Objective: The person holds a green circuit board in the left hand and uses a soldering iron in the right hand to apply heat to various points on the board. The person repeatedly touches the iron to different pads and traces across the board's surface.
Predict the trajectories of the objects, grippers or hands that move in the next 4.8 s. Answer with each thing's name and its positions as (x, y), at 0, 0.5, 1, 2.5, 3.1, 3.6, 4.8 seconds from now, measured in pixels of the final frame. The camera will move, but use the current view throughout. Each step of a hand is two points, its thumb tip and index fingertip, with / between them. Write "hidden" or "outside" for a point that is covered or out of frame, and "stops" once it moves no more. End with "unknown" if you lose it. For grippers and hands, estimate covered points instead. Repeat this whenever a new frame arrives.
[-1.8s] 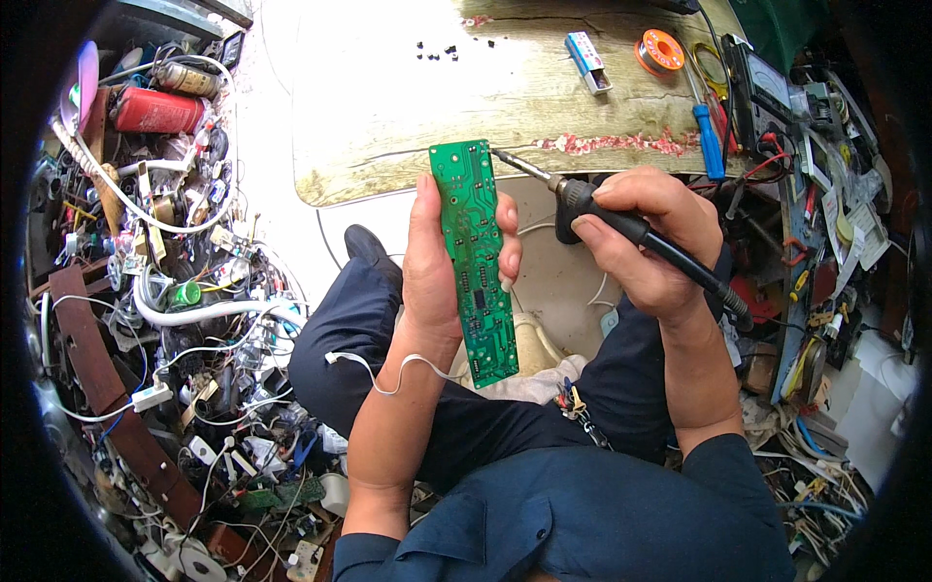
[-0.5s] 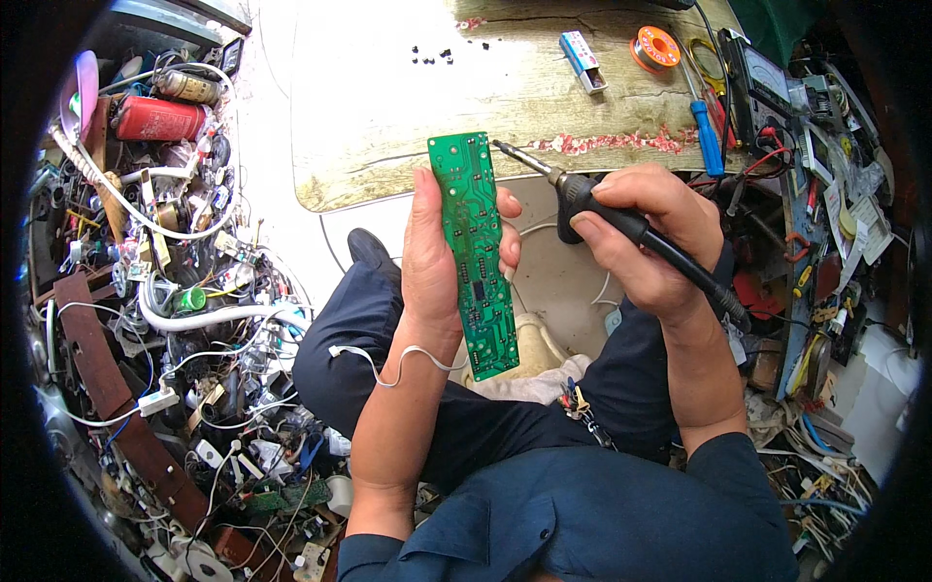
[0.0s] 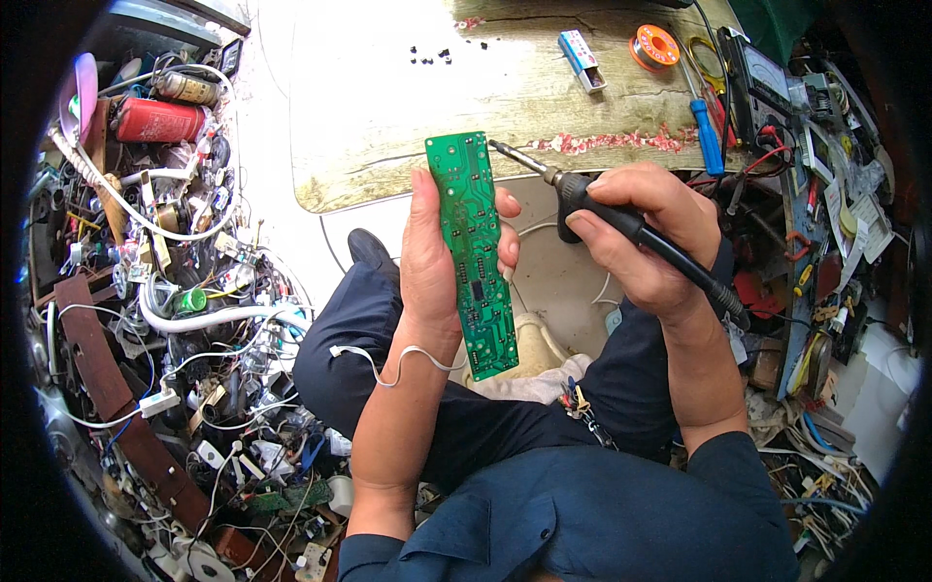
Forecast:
green circuit board: (473, 256) (458, 253) (424, 263) (445, 265) (446, 264) (446, 263) (440, 252)
black-handled soldering iron: (610, 214) (617, 216) (643, 184) (596, 244) (594, 241) (594, 246) (597, 221)
left hand: (403, 173)/(487, 185) (383, 176)/(475, 187) (345, 197)/(428, 195) (368, 201)/(466, 203) (368, 202)/(466, 197) (367, 202)/(467, 200) (370, 198)/(451, 177)
right hand: (582, 221)/(601, 188) (586, 222)/(604, 188) (619, 191)/(641, 163) (566, 265)/(593, 228) (563, 261)/(589, 224) (566, 267)/(592, 229) (577, 241)/(605, 204)

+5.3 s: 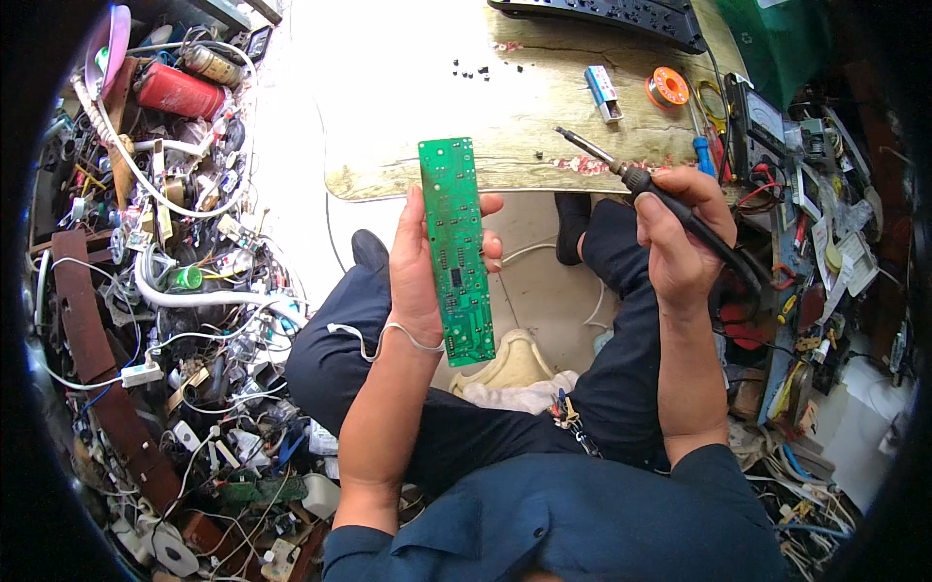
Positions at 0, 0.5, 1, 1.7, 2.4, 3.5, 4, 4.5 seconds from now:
green circuit board: (456, 250) (517, 217) (429, 187) (472, 262) (464, 264) (472, 261) (479, 260) (482, 259)
black-handled soldering iron: (655, 194) (680, 189) (685, 203) (737, 159) (677, 170) (641, 201) (630, 199) (626, 198)
left hand: (406, 190)/(469, 183) (491, 143)/(539, 149) (375, 117)/(444, 109) (425, 204)/(497, 213) (424, 205)/(490, 220) (434, 201)/(496, 211) (430, 198)/(508, 222) (436, 199)/(513, 225)
right hand: (640, 201)/(656, 176) (671, 196)/(687, 175) (672, 213)/(691, 189) (719, 145)/(730, 135) (651, 151)/(656, 135) (639, 205)/(639, 182) (627, 199)/(624, 184) (626, 195)/(622, 183)

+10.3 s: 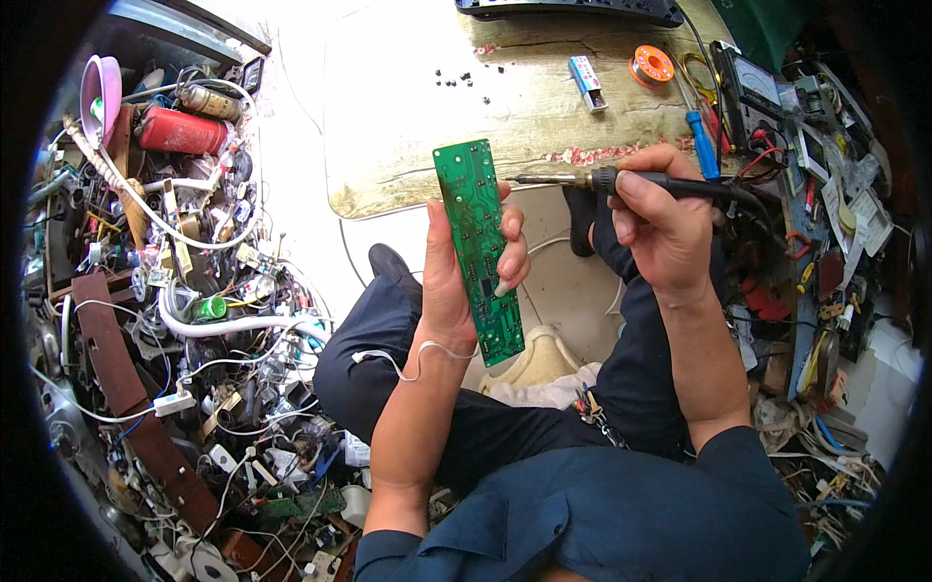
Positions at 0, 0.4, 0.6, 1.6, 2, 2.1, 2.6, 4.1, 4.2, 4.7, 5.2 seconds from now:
green circuit board: (479, 252) (480, 253) (481, 253) (482, 250) (482, 250) (482, 250) (478, 256) (474, 270) stops
left hand: (421, 199)/(504, 181) (422, 200)/(504, 189) (423, 200)/(510, 205) (423, 198)/(519, 222) (421, 199)/(517, 221) (421, 198)/(516, 221) (411, 200)/(504, 234) (409, 195)/(495, 249) (406, 195)/(495, 249) (408, 196)/(492, 241) (406, 196)/(491, 229)
right hand: (625, 178)/(624, 164) (618, 177)/(614, 165) (619, 172)/(614, 163) (620, 167)/(614, 162) (619, 168)/(615, 160) (620, 168)/(615, 160) (618, 168)/(613, 162) (617, 171)/(608, 167) (617, 171)/(608, 166) (622, 170)/(613, 163) (612, 175)/(604, 166)

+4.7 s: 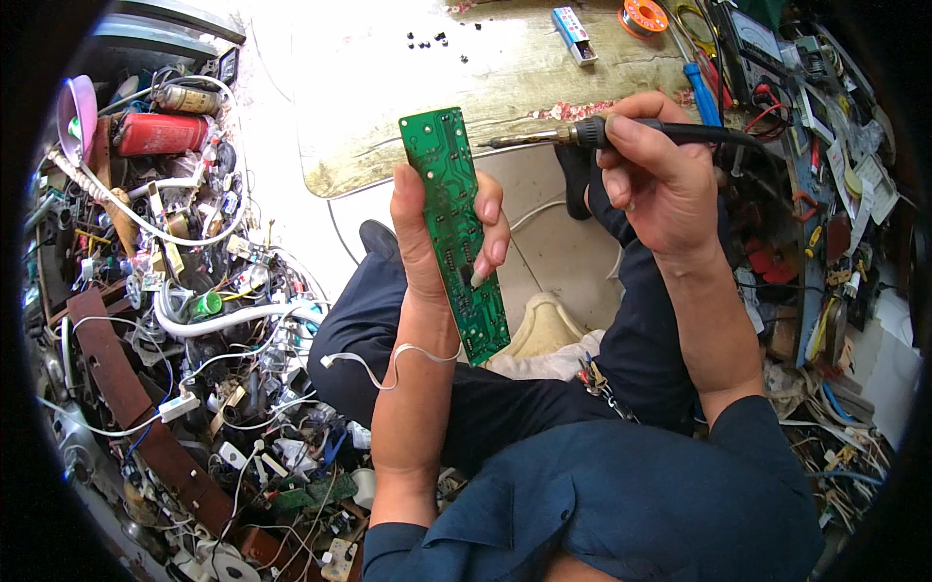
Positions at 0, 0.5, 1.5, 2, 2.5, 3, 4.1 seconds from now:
green circuit board: (456, 236) (456, 237) (456, 235) (451, 238) (454, 235) (455, 235) (530, 205)
black-handled soldering iron: (609, 132) (600, 136) (599, 135) (603, 136) (601, 137) (612, 133) (593, 105)
left hand: (380, 166)/(477, 208) (379, 167)/(475, 196) (377, 168)/(476, 205) (376, 170)/(470, 174) (382, 169)/(470, 179) (382, 169)/(475, 214) (558, 238)/(504, 174)
right hand: (618, 122)/(607, 115) (607, 128)/(597, 119) (605, 131)/(597, 119) (611, 131)/(601, 119) (608, 134)/(600, 119) (620, 126)/(613, 117) (569, 246)/(588, 93)

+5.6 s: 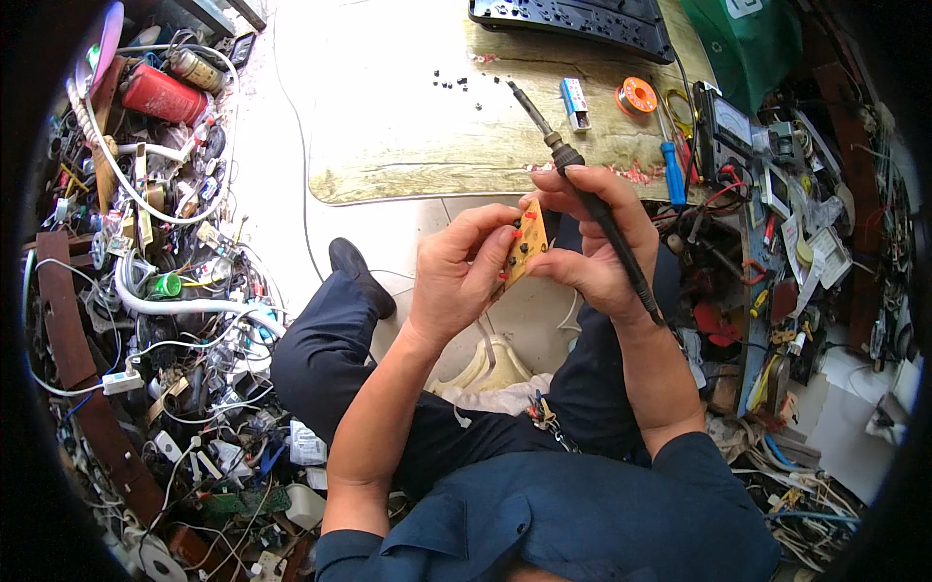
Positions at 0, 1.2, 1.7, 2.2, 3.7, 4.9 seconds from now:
green circuit board: (523, 247) (438, 268) (448, 270) stops
black-handled soldering iron: (581, 180) (597, 202) (586, 199) (582, 197) (585, 189) (586, 188)
left hand: (503, 234)/(513, 215) (401, 199)/(459, 211) (411, 200)/(469, 216) (416, 199)/(473, 218) (405, 197)/(478, 216) (404, 192)/(476, 231)
right hand: (531, 274)/(567, 168) (593, 208)/(599, 181) (582, 202)/(591, 182) (580, 199)/(586, 183) (591, 183)/(587, 179) (590, 184)/(586, 181)

